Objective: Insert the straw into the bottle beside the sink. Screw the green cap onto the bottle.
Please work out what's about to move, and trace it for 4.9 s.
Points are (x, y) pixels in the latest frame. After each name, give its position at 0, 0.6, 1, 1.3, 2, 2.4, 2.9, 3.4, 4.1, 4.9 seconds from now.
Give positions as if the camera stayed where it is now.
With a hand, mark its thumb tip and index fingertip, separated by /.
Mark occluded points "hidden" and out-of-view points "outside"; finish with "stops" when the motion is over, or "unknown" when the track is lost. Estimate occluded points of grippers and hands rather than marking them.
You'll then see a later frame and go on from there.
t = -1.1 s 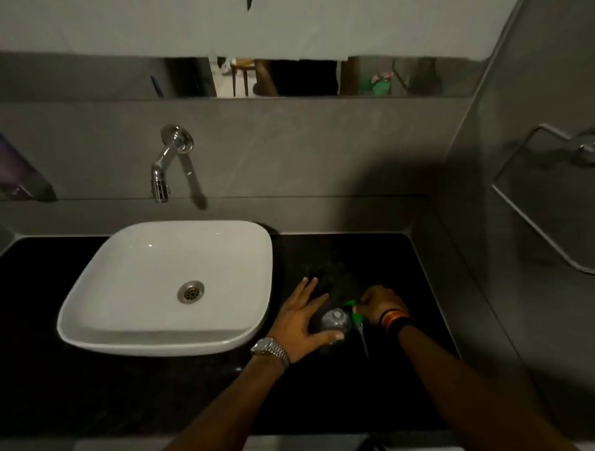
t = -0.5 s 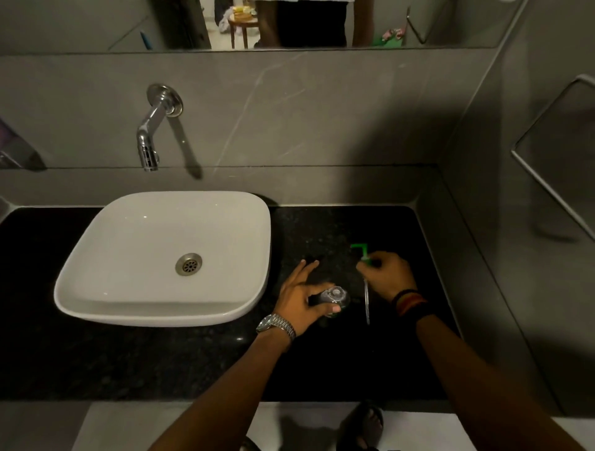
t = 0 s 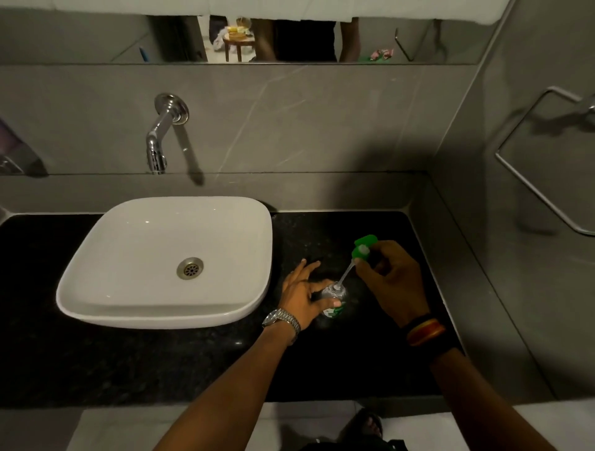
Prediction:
green pump cap with straw: (360, 254) (337, 284) (338, 281) (338, 281) (340, 283) (340, 286) (337, 283) (339, 281) (341, 282) (337, 286)
right hand: (357, 258)/(360, 249) (331, 292)/(342, 283) (327, 291)/(345, 287) (335, 291)/(339, 278) (327, 293)/(344, 283) (332, 291)/(347, 284) (329, 292)/(343, 281) (333, 291)/(341, 277) (336, 292)/(336, 280) (343, 282)/(347, 284)

